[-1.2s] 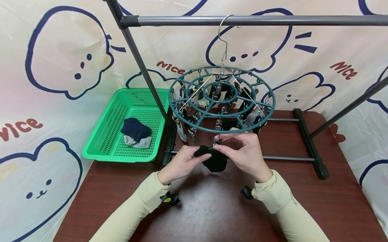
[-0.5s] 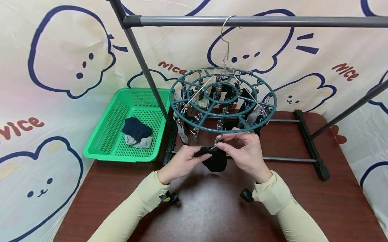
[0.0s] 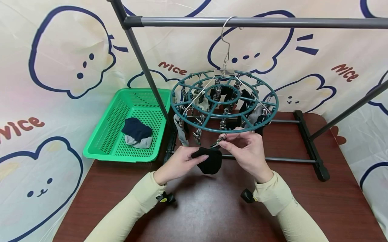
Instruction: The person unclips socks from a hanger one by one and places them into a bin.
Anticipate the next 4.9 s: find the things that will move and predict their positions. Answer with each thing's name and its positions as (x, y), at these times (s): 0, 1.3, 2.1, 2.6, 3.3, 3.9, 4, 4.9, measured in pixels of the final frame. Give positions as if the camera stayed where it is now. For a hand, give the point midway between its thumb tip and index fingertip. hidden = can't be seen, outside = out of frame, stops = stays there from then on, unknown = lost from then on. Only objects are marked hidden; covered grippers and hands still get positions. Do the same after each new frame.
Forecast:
plain black sock: (209, 161) (156, 128) (134, 120) (129, 124) (129, 131) (128, 140) (129, 140) (134, 144)
left hand: (204, 157) (149, 124) (125, 113) (122, 118) (121, 125) (124, 129) (124, 130) (128, 136)

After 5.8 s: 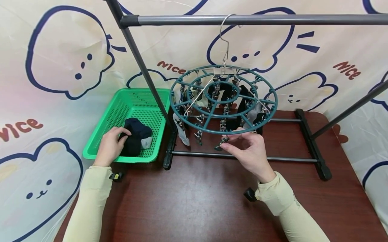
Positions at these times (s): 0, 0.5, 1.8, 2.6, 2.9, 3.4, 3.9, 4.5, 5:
left hand: (125, 135) (128, 137) (130, 141) (132, 143) (131, 140) (137, 142) (140, 155) stops
right hand: (220, 141) (220, 141) (221, 141) (221, 141) (220, 140) (221, 140) (226, 140) (242, 136) (253, 131)

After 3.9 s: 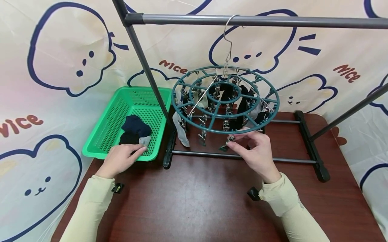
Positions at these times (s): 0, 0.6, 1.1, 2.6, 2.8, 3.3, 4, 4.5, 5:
light gray sock: (181, 130) (181, 130) (181, 130) (181, 130) (181, 130) (220, 156) (220, 156) (218, 157) (216, 158)
left hand: (140, 153) (138, 155) (139, 154) (167, 151) (191, 155) (207, 150) (209, 155) stops
right hand: (227, 140) (242, 137) (253, 132) (250, 129) (249, 129) (249, 130) (248, 130) (227, 145) (218, 142)

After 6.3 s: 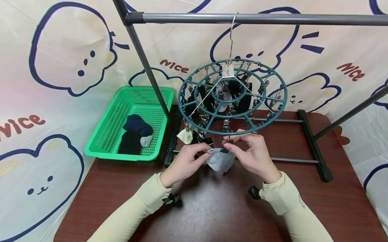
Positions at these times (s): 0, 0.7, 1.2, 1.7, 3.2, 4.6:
light gray sock: (220, 161) (212, 164) (203, 161) (183, 149) (134, 123) (130, 136)
left hand: (209, 155) (206, 161) (190, 156) (164, 141) (115, 117) (109, 127)

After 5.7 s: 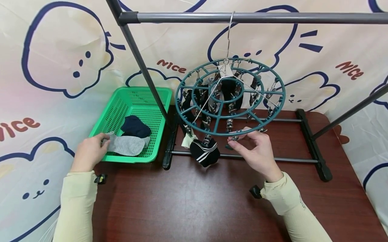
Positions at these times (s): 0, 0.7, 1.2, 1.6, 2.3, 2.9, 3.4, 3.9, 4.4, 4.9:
left hand: (106, 140) (109, 142) (109, 144) (112, 141) (136, 142) (145, 154) (144, 156) (142, 156) (148, 151) (157, 144)
right hand: (226, 139) (227, 140) (226, 140) (227, 140) (235, 135) (249, 128) (264, 122) (247, 133) (243, 140) (232, 145)

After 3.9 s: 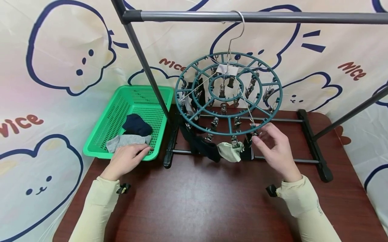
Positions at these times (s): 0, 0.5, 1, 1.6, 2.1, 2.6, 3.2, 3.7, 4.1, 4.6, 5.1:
black sock with white stripes: (247, 149) (247, 149) (247, 149) (218, 160) (219, 163) (215, 164) (213, 166) (206, 163) (193, 155) (165, 138) (144, 129)
left hand: (144, 154) (149, 150) (159, 142) (208, 154) (206, 159) (207, 159) (203, 163) (191, 156) (175, 146) (144, 134) (118, 132)
right hand: (248, 132) (245, 139) (234, 145) (222, 150) (221, 152) (222, 150) (223, 147) (225, 145) stops

